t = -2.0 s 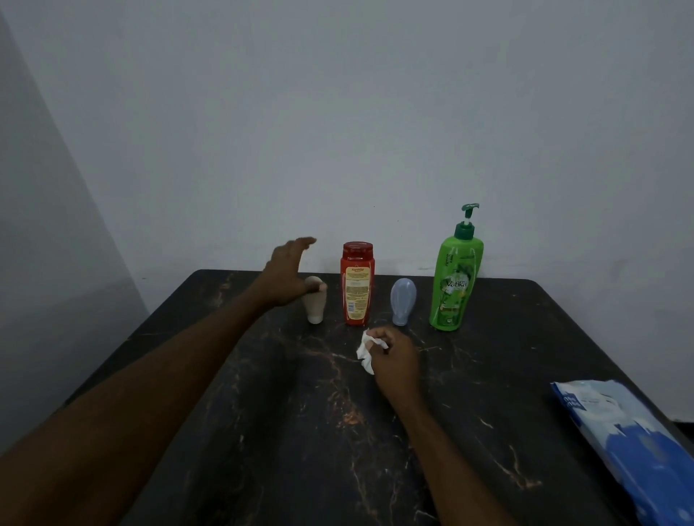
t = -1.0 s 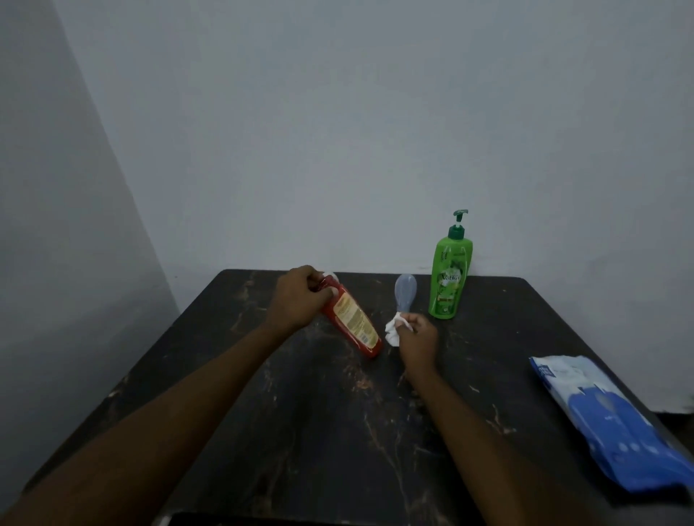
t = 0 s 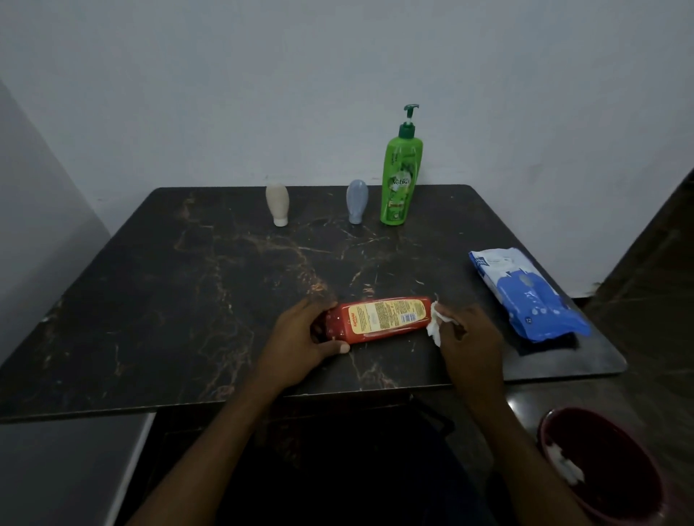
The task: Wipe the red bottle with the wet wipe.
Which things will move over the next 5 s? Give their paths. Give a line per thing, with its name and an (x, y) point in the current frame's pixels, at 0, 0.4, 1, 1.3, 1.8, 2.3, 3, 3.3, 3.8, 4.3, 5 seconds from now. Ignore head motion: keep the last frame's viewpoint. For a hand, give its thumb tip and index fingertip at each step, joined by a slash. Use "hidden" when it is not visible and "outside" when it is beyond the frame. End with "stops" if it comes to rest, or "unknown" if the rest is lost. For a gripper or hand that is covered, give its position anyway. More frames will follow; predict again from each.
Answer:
white wet wipe: (437, 322) (430, 319) (425, 324) (349, 335) (424, 326) (417, 327) (427, 315) (354, 331) (435, 313) (405, 305) (352, 315)
left hand: (347, 347)/(335, 298) (350, 344)/(338, 300) (353, 346)/(342, 304) (351, 346)/(341, 309) (353, 350)/(343, 310) stops
right hand: (446, 324)/(442, 317) (437, 313)/(438, 308) (432, 315)/(430, 315) (351, 344)/(347, 329) (429, 318)/(430, 309) (421, 318)/(419, 313) (432, 312)/(432, 309) (362, 329)/(355, 314) (445, 308)/(446, 309) (410, 304)/(406, 296) (355, 329)/(350, 304)

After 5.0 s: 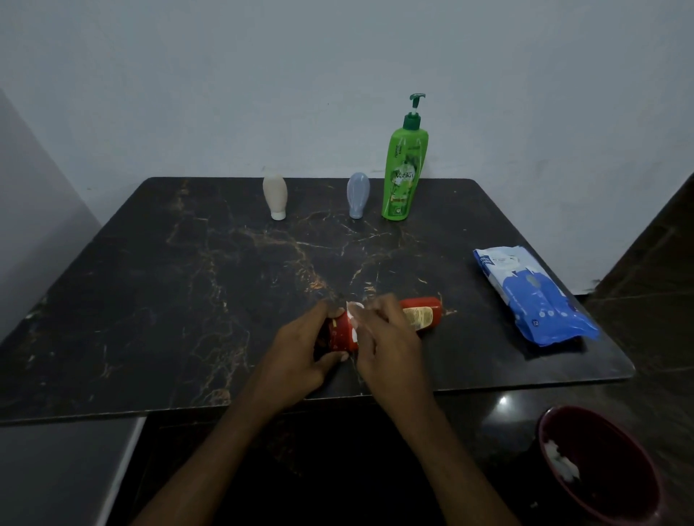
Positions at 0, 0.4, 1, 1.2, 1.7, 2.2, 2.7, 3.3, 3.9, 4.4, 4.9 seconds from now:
white wet wipe: (354, 317) (354, 319) (438, 314) (437, 315) (404, 335) (407, 331) (369, 339) (349, 345) (433, 327) (416, 333) (394, 337)
left hand: (346, 356)/(344, 316) (347, 356)/(344, 318) (346, 355)/(345, 325) (341, 353)/(345, 324) (332, 350)/(344, 336) (359, 352)/(343, 310) (354, 355)/(341, 310) (352, 353)/(343, 314) (353, 358)/(342, 314) stops
right hand: (356, 331)/(351, 305) (360, 324)/(353, 306) (444, 318)/(443, 301) (444, 314)/(444, 306) (412, 331)/(403, 320) (416, 332)/(407, 315) (377, 343)/(369, 340) (354, 349)/(345, 346) (438, 318)/(441, 314) (421, 323)/(418, 319) (399, 326)/(394, 320)

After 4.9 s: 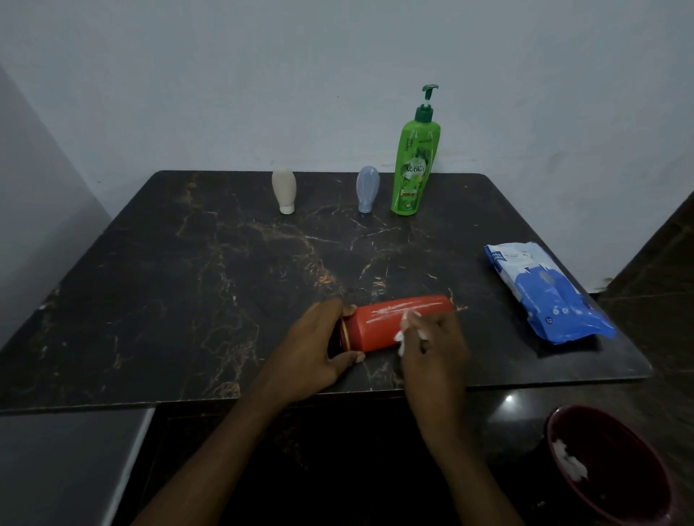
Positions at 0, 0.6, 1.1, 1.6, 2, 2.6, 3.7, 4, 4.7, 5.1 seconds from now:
red bottle: (395, 322) (395, 319) (392, 322) (396, 320) (394, 325) (394, 324) (398, 322) (395, 324) (395, 320) (380, 311)
white wet wipe: (404, 333) (351, 338) (391, 326) (362, 336) (413, 316) (431, 313) (381, 336) (414, 331) (383, 331) (443, 309)
left hand: (363, 355)/(353, 311) (357, 353)/(353, 312) (363, 356)/(352, 315) (360, 356)/(354, 316) (363, 358)/(353, 319) (361, 356)/(354, 320) (345, 355)/(356, 339) (349, 349)/(360, 337) (344, 344)/(353, 336) (344, 328)/(342, 300)
right hand: (410, 322)/(404, 315) (358, 341)/(350, 338) (399, 326)/(388, 318) (367, 333)/(361, 340) (420, 306)/(414, 310) (439, 305)/(440, 294) (392, 339)/(376, 315) (421, 335)/(412, 311) (392, 339)/(381, 314) (448, 298)/(439, 289)

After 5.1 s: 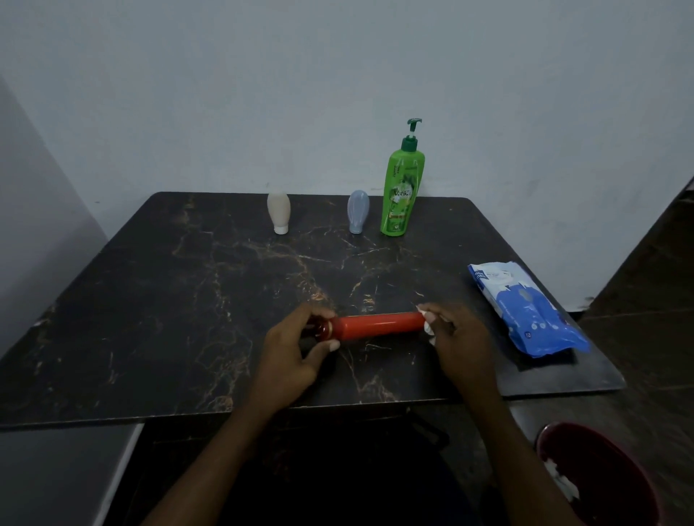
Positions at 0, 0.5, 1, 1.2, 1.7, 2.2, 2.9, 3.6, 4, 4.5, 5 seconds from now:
red bottle: (369, 325) (334, 296) (343, 323) (344, 326) (343, 329) stops
white wet wipe: (428, 324) (359, 366) (428, 342) (404, 339) (381, 317) (379, 310) (384, 305) (387, 323) (396, 327) (392, 342) (384, 324)
left hand: (335, 342)/(333, 315) (366, 298)/(344, 277) (379, 346)/(346, 298) (376, 340)/(349, 309) (376, 342)/(347, 316) (376, 341)/(347, 317) (378, 345)/(346, 317) (376, 344)/(354, 317) (371, 343)/(359, 314) (379, 344)/(355, 303) (381, 348)/(350, 319)
right hand: (433, 313)/(425, 305) (361, 346)/(348, 345) (427, 331)/(426, 318) (404, 332)/(397, 321) (380, 314)/(382, 307) (379, 302)/(379, 299) (385, 300)/(384, 302) (389, 327)/(384, 313) (401, 331)/(393, 311) (397, 346)/(391, 334) (380, 329)/(382, 309)

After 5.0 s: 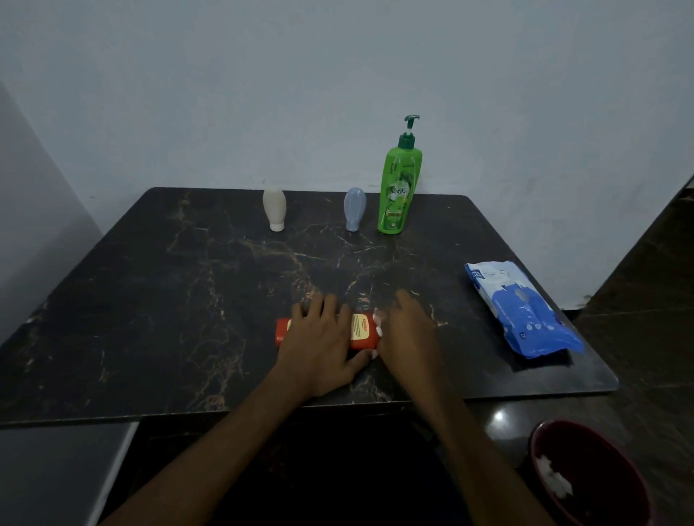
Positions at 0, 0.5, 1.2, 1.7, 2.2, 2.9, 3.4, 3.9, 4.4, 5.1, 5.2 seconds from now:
red bottle: (336, 331) (338, 333) (336, 327) (332, 322) (333, 324) (330, 325) (330, 325) (324, 309) (315, 301) (319, 306) (317, 308)
white wet wipe: (378, 323) (380, 317) (396, 349) (382, 312) (379, 308) (378, 340) (374, 311) (394, 343) (378, 330) (354, 324) (358, 337)
left hand: (374, 347)/(345, 318) (381, 352)/(348, 313) (352, 347)/(337, 301) (350, 338)/(331, 298) (351, 344)/(335, 299) (346, 345)/(332, 299) (347, 346)/(333, 300) (346, 316)/(325, 291) (332, 282)/(317, 282) (340, 289)/(323, 294) (338, 287)/(317, 294)
right hand: (375, 328)/(376, 308) (376, 326)/(384, 305) (400, 350)/(379, 344) (387, 308)/(380, 287) (390, 306)/(378, 282) (388, 341)/(376, 317) (385, 314)/(374, 286) (400, 340)/(391, 324) (384, 324)/(376, 303) (363, 330)/(353, 314) (365, 338)/(356, 326)

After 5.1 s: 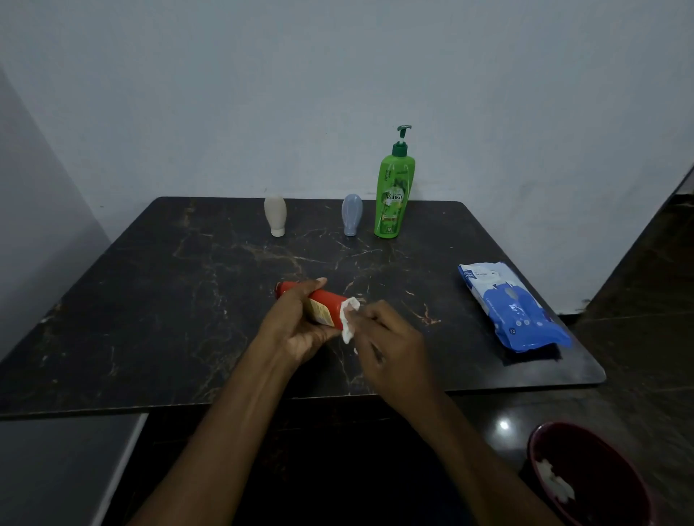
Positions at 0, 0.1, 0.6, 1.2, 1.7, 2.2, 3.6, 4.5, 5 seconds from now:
red bottle: (317, 304) (315, 306) (314, 308) (314, 306) (315, 310) (317, 305) (313, 271) (315, 192) (321, 196)
white wet wipe: (348, 318) (352, 331) (353, 331) (355, 325) (359, 331) (353, 302) (349, 317) (374, 243) (375, 245)
left hand: (336, 287)/(321, 294) (334, 285)/(315, 294) (333, 288)/(318, 296) (333, 286)/(315, 294) (333, 288)/(315, 297) (341, 286)/(327, 296) (337, 271)/(303, 233) (333, 193)/(305, 149) (336, 195)/(314, 159)
right hand: (356, 323)/(348, 309) (359, 330)/(350, 320) (363, 334)/(355, 324) (365, 327)/(358, 315) (369, 333)/(362, 326) (368, 308)/(361, 299) (349, 323)/(331, 304) (379, 243)/(374, 242) (385, 244)/(374, 236)

